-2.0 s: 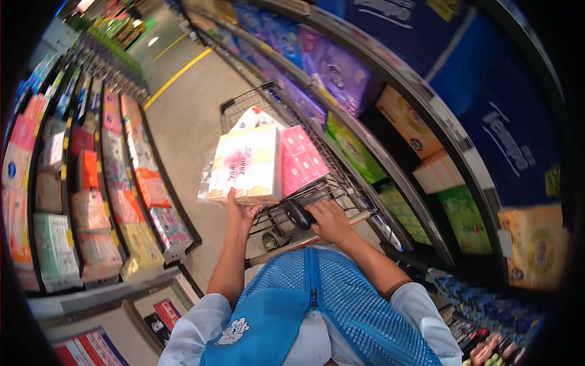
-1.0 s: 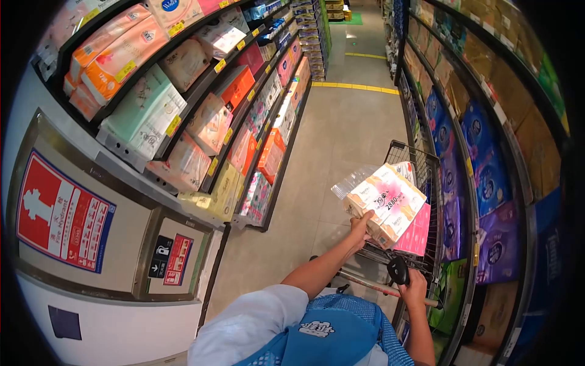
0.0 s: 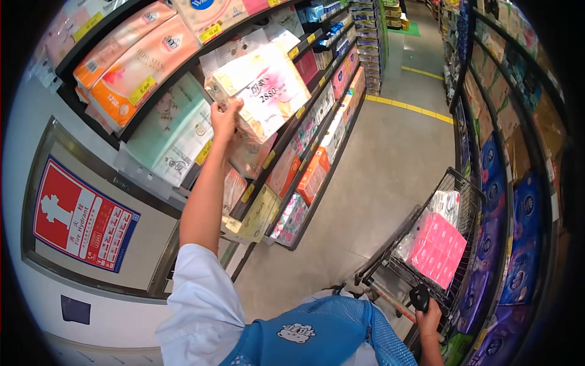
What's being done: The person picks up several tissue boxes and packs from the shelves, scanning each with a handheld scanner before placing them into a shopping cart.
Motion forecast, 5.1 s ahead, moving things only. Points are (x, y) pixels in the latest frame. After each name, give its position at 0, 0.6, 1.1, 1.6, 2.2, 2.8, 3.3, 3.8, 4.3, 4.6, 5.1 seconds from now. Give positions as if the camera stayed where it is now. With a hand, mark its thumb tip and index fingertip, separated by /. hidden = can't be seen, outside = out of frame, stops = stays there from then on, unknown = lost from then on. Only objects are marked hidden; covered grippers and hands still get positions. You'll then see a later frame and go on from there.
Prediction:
white and peach floral tissue pack: (261, 91) (251, 67) (266, 64) (244, 57) (237, 72) stops
wire shopping cart: (430, 247) (429, 243) (426, 237) (429, 235) (430, 233) (449, 228) (439, 211) (417, 175) (413, 144) (416, 126) (419, 108)
black handheld scanner: (420, 297) (422, 294) (423, 294) (424, 295) (424, 292) (424, 277) (427, 262) (419, 216) (421, 177) (422, 151) (423, 127)
left hand: (239, 100)/(230, 99) (234, 71)/(221, 68) (253, 72)/(236, 61) (231, 73)/(213, 63) (231, 82)/(209, 86) (377, 270)/(382, 263) (372, 266)/(372, 258) (364, 223)/(364, 217) (371, 186)/(371, 178) (376, 165)/(376, 159) (381, 139)/(381, 137)
right hand: (421, 308)/(426, 300) (423, 306)/(429, 297) (423, 304)/(428, 298) (424, 304)/(429, 297) (423, 303)/(429, 294) (421, 291)/(431, 281) (424, 273)/(434, 266) (418, 228)/(425, 221) (421, 188)/(427, 182) (423, 160)/(428, 155) (424, 137)/(429, 129)

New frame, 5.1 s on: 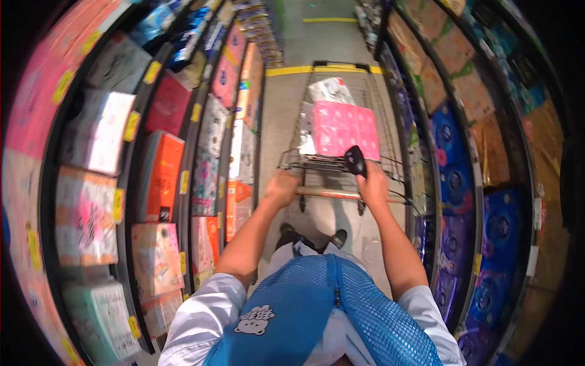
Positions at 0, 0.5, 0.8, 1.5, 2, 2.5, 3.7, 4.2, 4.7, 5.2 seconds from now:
pink tissue multipack: (346, 130) (346, 130) (346, 130) (346, 130) (346, 130) (346, 130) (338, 65) (339, 69) (341, 70) (344, 46)
wire shopping cart: (343, 126) (336, 90) (323, 75) (313, 57) (336, 33) (337, 27) (344, 27) (343, 27) stops
black handheld scanner: (355, 160) (357, 121) (360, 108) (354, 78) (350, 49) (350, 43) stops
left hand: (296, 193)/(295, 188) (301, 153)/(300, 147) (298, 133)/(296, 129) (299, 95)/(299, 94) (306, 71)/(307, 67) (307, 44)/(308, 44) (320, 53)/(320, 55) (318, 53)/(319, 52) (319, 52)/(320, 52) (332, 18)/(334, 20)
right hand: (359, 176)/(365, 163) (360, 134)/(365, 124) (365, 120)/(368, 107) (355, 85)/(360, 77) (354, 56)/(357, 51) (353, 50)/(357, 44) stops

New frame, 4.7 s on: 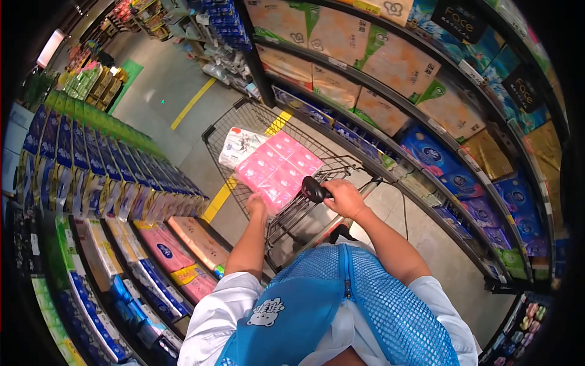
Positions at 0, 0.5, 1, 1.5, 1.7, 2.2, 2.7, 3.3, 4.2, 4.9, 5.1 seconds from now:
pink tissue multipack: (278, 170) (270, 156) (247, 155) (242, 166) (236, 171) stops
left hand: (258, 193)/(258, 191) (245, 156)/(247, 154) (194, 161)/(198, 165) (200, 176)/(204, 172) (194, 187)/(197, 181) (195, 191)/(197, 186) (195, 190)/(197, 184) (195, 191)/(197, 185) (194, 191)/(200, 183) stops

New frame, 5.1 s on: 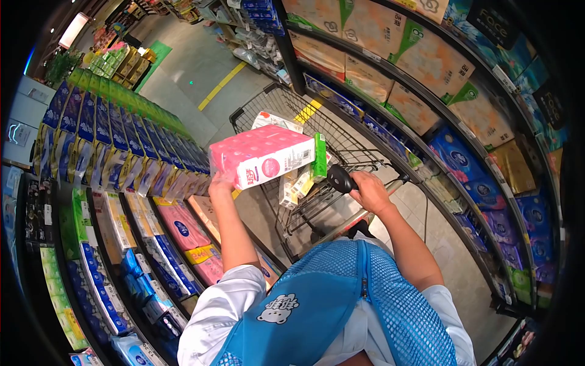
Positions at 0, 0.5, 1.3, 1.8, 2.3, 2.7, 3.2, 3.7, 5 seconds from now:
pink tissue multipack: (262, 156) (264, 157) (272, 181) (233, 253) (233, 283) (234, 267) (248, 256) (250, 254) (280, 251)
wire shopping cart: (308, 162) (306, 163) (296, 173) (297, 181) (296, 176) (296, 170) (297, 172) (299, 170) (305, 169)
black handheld scanner: (340, 178) (339, 178) (341, 185) (341, 189) (340, 192) (340, 191) (342, 204) (329, 225) (342, 194)
left hand: (218, 171)/(226, 163) (220, 169)/(228, 161) (260, 195)/(260, 201) (221, 283)/(231, 296) (222, 327)/(235, 338) (216, 320)/(223, 321) (214, 297)/(220, 305) (214, 295)/(218, 303) (285, 313)/(268, 309)
right hand: (352, 191)/(351, 177) (351, 192)/(351, 177) (353, 194)/(347, 182) (354, 197)/(347, 186) (351, 199)/(344, 189) (351, 198)/(347, 188) (355, 209)/(347, 198) (347, 227)/(332, 218) (348, 208)/(343, 190)

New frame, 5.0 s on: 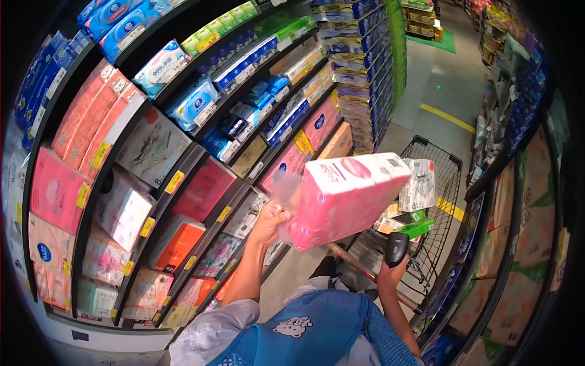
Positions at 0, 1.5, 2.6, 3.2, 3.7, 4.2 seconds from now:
pink tissue multipack: (346, 199) (334, 227) (244, 198) (216, 224) (209, 202) (211, 197)
wire shopping cart: (409, 210) (364, 253) (368, 224) (364, 221) (365, 221) (373, 219)
black handheld scanner: (396, 248) (380, 260) (378, 250) (378, 246) (378, 250) (378, 253)
left hand: (291, 214)/(291, 200) (279, 264)/(270, 216) (226, 219)/(216, 208) (208, 240)/(197, 228) (191, 226)/(183, 218) (195, 218)/(195, 222)
right hand: (385, 257)/(399, 248) (389, 245)/(392, 245) (377, 266)/(385, 252) (376, 262)/(385, 250) (376, 263)/(386, 253) (375, 269)/(386, 258)

